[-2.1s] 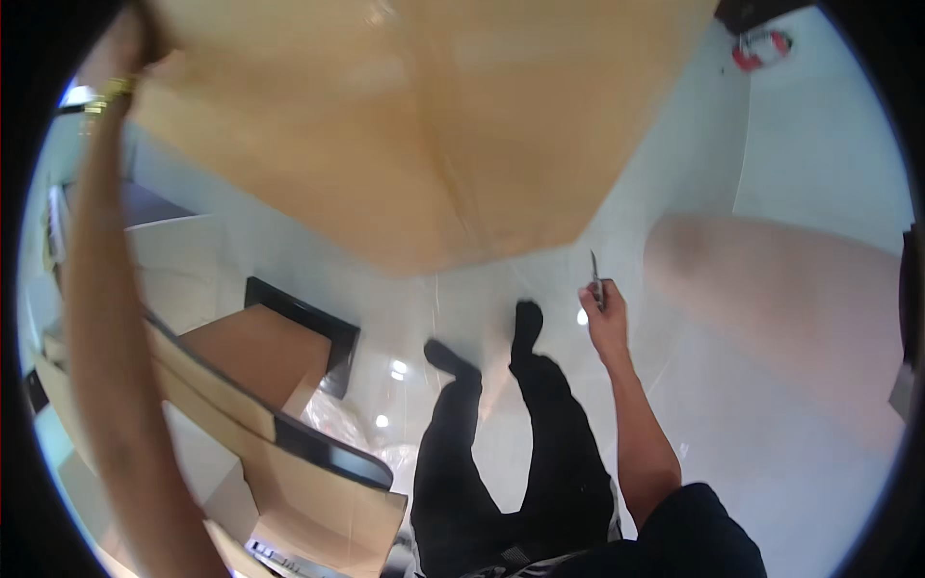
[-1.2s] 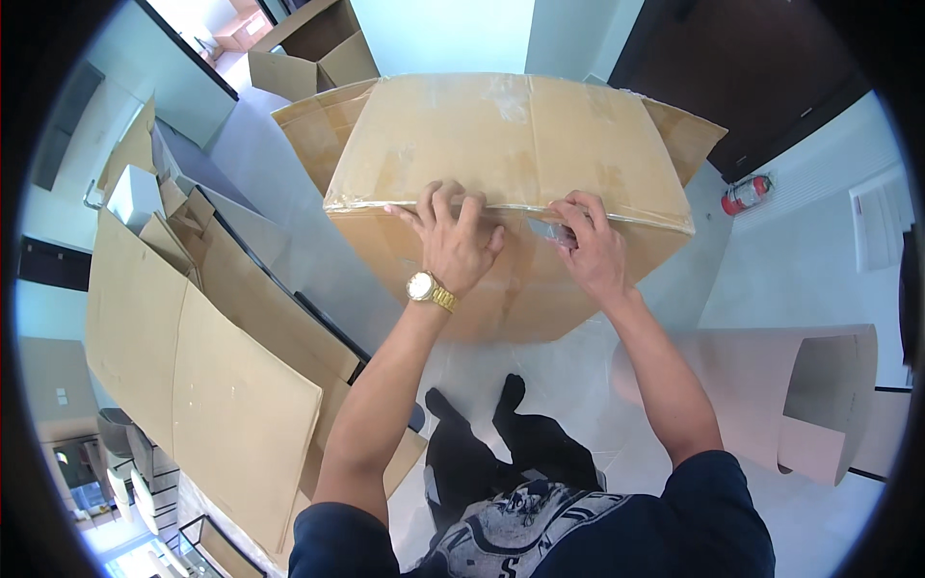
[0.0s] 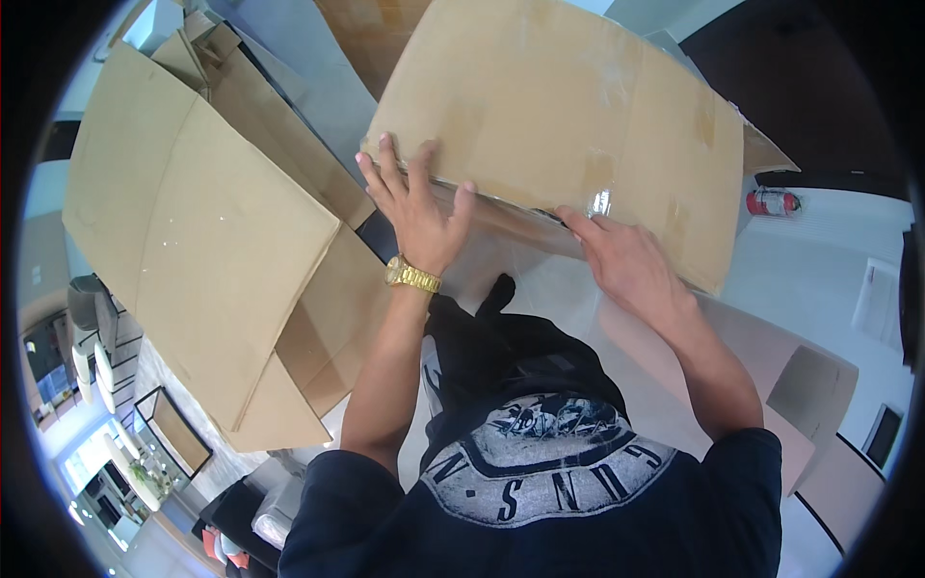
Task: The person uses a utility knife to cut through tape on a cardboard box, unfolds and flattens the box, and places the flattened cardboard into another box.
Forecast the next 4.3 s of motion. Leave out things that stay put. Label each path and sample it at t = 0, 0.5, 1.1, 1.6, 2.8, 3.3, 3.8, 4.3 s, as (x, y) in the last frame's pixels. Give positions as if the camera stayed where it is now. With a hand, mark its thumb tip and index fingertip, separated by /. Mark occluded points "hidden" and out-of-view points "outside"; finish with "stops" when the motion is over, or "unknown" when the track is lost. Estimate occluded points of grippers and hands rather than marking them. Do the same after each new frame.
large cardboard box with fragile label: (556, 130) (559, 130) (576, 142) (589, 145) (585, 136) (569, 116) (540, 148) (521, 166)
utility knife: (556, 218) (562, 224) (629, 245) (719, 294) (631, 235) (646, 233) (557, 177) (438, 137)
left hand: (470, 185)/(434, 146) (491, 191)/(429, 144) (557, 243)/(564, 213) (535, 233)/(556, 221) (588, 234)/(585, 221) (585, 248)/(582, 243) (610, 246)/(607, 241) (616, 234)/(610, 228)
right hand: (596, 242)/(571, 213) (598, 240)/(588, 228) (663, 262)/(654, 257) (744, 308)/(736, 301) (627, 239)/(639, 215) (636, 236)/(642, 219) (599, 178)/(588, 163) (460, 124)/(457, 113)

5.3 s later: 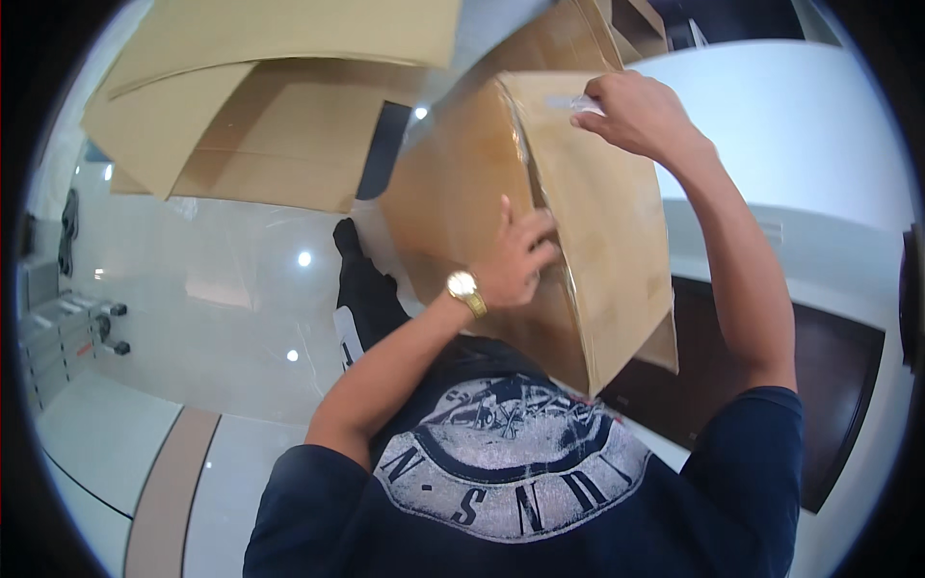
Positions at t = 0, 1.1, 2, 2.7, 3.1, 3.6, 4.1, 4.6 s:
large cardboard box with fragile label: (535, 210) (558, 244) (560, 235) (551, 240) (541, 239) (551, 247) (553, 265) (584, 260)
utility knife: (581, 104) (570, 390) (529, 313) (596, 290) (511, 322) (504, 333) (519, 389) (561, 332)
left hand: (532, 270)/(551, 256) (494, 306)/(493, 290) (490, 248)/(507, 238) (426, 310)/(445, 310) (447, 292)/(459, 285) (520, 278)/(521, 256) (544, 268)/(562, 263) (563, 264)/(577, 264)
right hand: (589, 120)/(605, 109) (579, 399)/(578, 398) (530, 322)/(551, 302) (592, 299)/(612, 285) (515, 324)/(539, 303) (504, 340)/(511, 333) (528, 392)/(531, 379) (564, 339)/(570, 329)

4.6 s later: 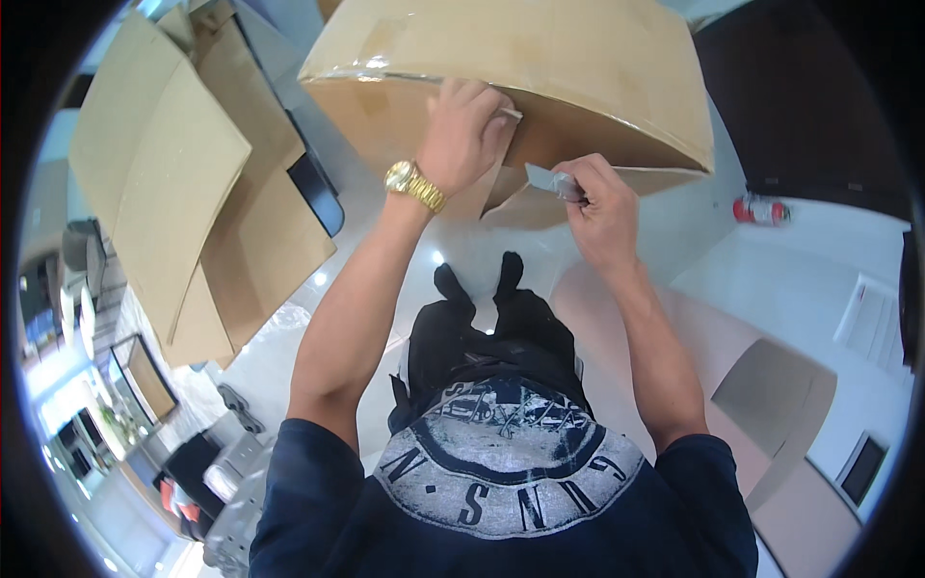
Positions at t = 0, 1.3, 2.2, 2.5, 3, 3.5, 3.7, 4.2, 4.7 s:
large cardboard box with fragile label: (506, 101) (565, 167) (523, 225) (539, 225) (565, 182) (568, 170) (603, 153) (626, 101) (626, 87)
utility knife: (558, 184) hidden (596, 150) (616, 154) (726, 67) (689, 74) (690, 63) (740, 84) (761, 107)
left hand: (496, 122)/(508, 109) (484, 283)/(462, 263) (593, 182)/(583, 170) (624, 208)/(613, 179) (432, 296)/(418, 297) (537, 229)/(463, 187) (630, 198)/(587, 106) (682, 109)/(652, 29) (670, 41)/outside

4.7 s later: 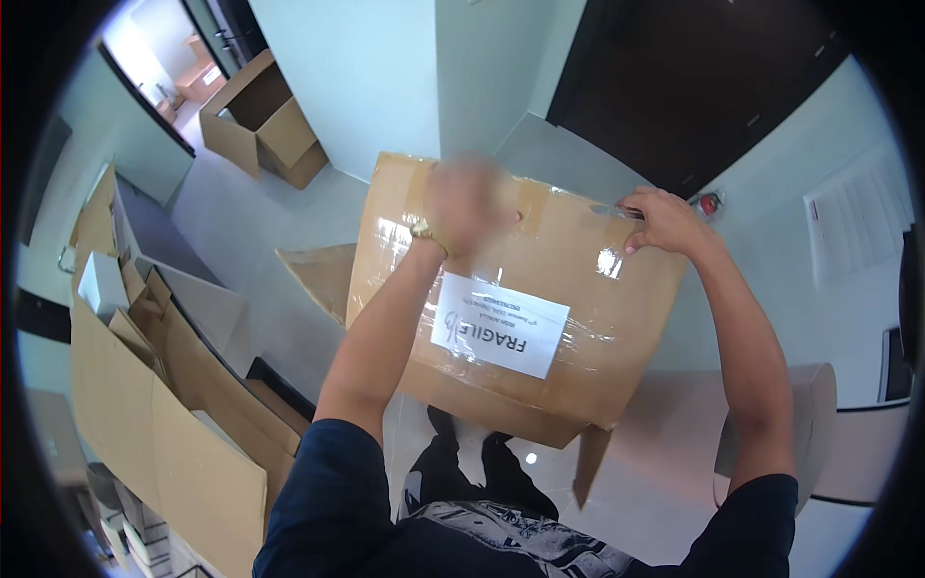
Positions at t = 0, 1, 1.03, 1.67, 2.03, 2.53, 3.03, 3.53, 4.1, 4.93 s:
large cardboard box with fragile label: (506, 296) (487, 283) (487, 283) (484, 274) (483, 275) (481, 272) (489, 271) (504, 273) (533, 288) (474, 290)
utility knife: (626, 212) (573, 272) (573, 270) (567, 274) (558, 272) (552, 273) (573, 293) (645, 334) (691, 372) (457, 208)
left hand: (520, 220)/(493, 169) (524, 310)/(516, 263) (524, 311)/(517, 264) (506, 271)/(510, 270) (509, 270)/(514, 265) (518, 276)/(516, 270) (524, 283)/(520, 276) (523, 277)/(521, 265) (516, 277)/(508, 257) (439, 251)/(413, 221)
right hand: (632, 252)/(624, 210) (588, 289)/(575, 268) (589, 288)/(575, 266) (586, 290)/(573, 272) (581, 288)/(569, 270) (577, 297)/(576, 282) (599, 322)/(593, 301) (665, 360)/(657, 336) (707, 386)/(701, 376) (466, 209)/(463, 202)

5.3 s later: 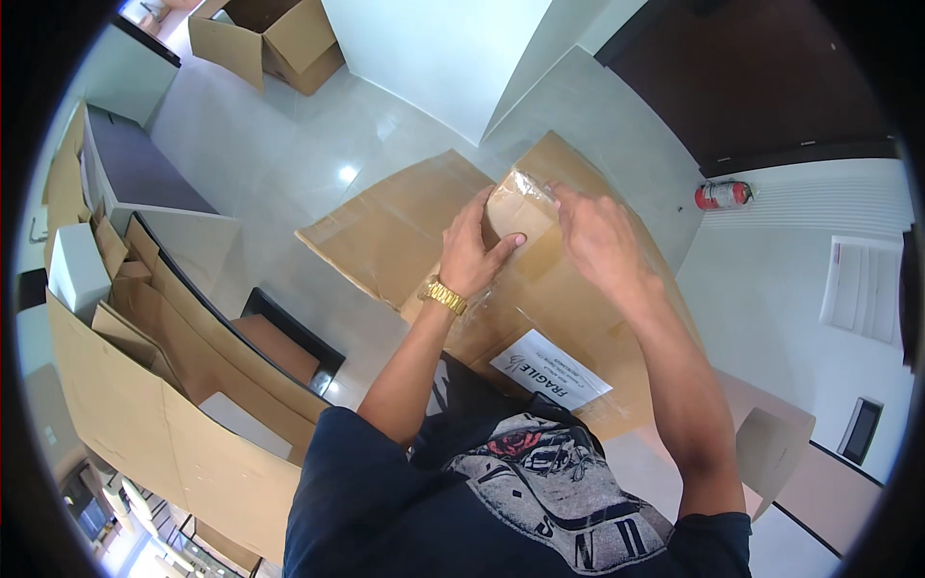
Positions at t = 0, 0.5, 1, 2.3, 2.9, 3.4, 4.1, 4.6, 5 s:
large cardboard box with fragile label: (535, 289) (531, 286) (525, 287) (534, 276) (550, 302) (573, 309) (576, 287) (598, 280) (623, 284)
utility knife: (549, 192) (548, 192) hidden (639, 267) (703, 311) (675, 276) (653, 264) (757, 234) (783, 244)
left hand: (522, 239)/(490, 189) (516, 242)/(491, 195) (507, 251)/(484, 211) (402, 285)/(414, 299) (416, 261)/(419, 274) (430, 286)/(426, 301) (400, 295)/(409, 313) (389, 300)/(403, 310) (643, 260)/(638, 204)
right hand: (568, 205)/(558, 193) (564, 208)/(560, 201) (564, 197)/(563, 197) (653, 286)/(648, 276) (690, 309)/(704, 297) (661, 286)/(675, 265) (650, 294)/(651, 265) (745, 253)/(751, 243) (771, 260)/(777, 250)

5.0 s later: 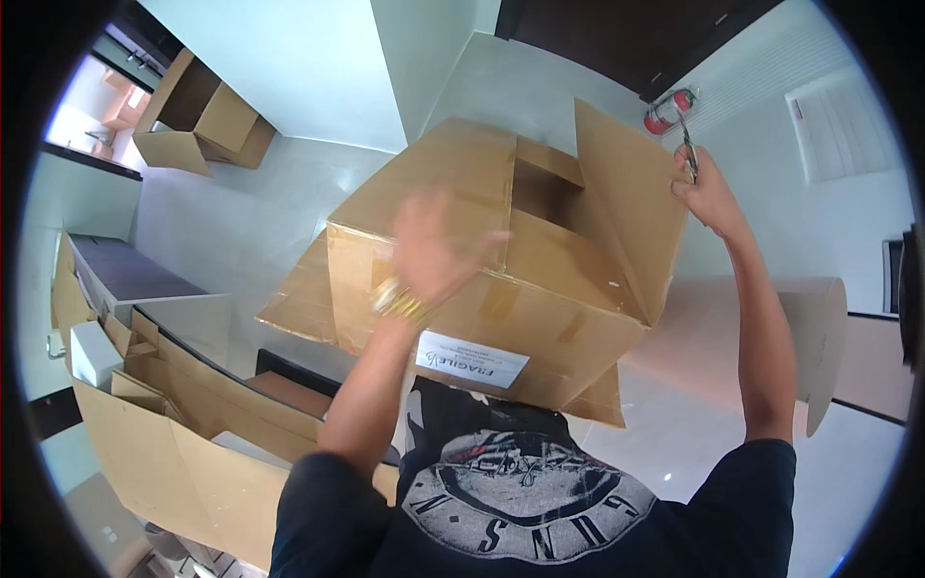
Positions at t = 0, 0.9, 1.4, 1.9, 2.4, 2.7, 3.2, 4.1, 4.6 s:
large cardboard box with fragile label: (491, 267) (536, 264) (573, 265) (561, 280) (463, 343) (425, 285) (412, 287) (457, 245) (420, 236)
utility knife: (689, 155) (787, 214) (869, 232) hidden (346, 421) (489, 426) (427, 410) (489, 272) (478, 254)
left hand: (481, 239)/(449, 187) (331, 86)/(313, 87) (233, 202)/(224, 217) (228, 251)/(224, 257) (412, 287)/(400, 265) (502, 311)/(495, 278) (430, 311)/(410, 283) (331, 243)/(304, 242) (330, 285)/(303, 289)
right hand: (680, 180)/(685, 165) (772, 243)/(774, 216) (832, 250)/(859, 202) unknown

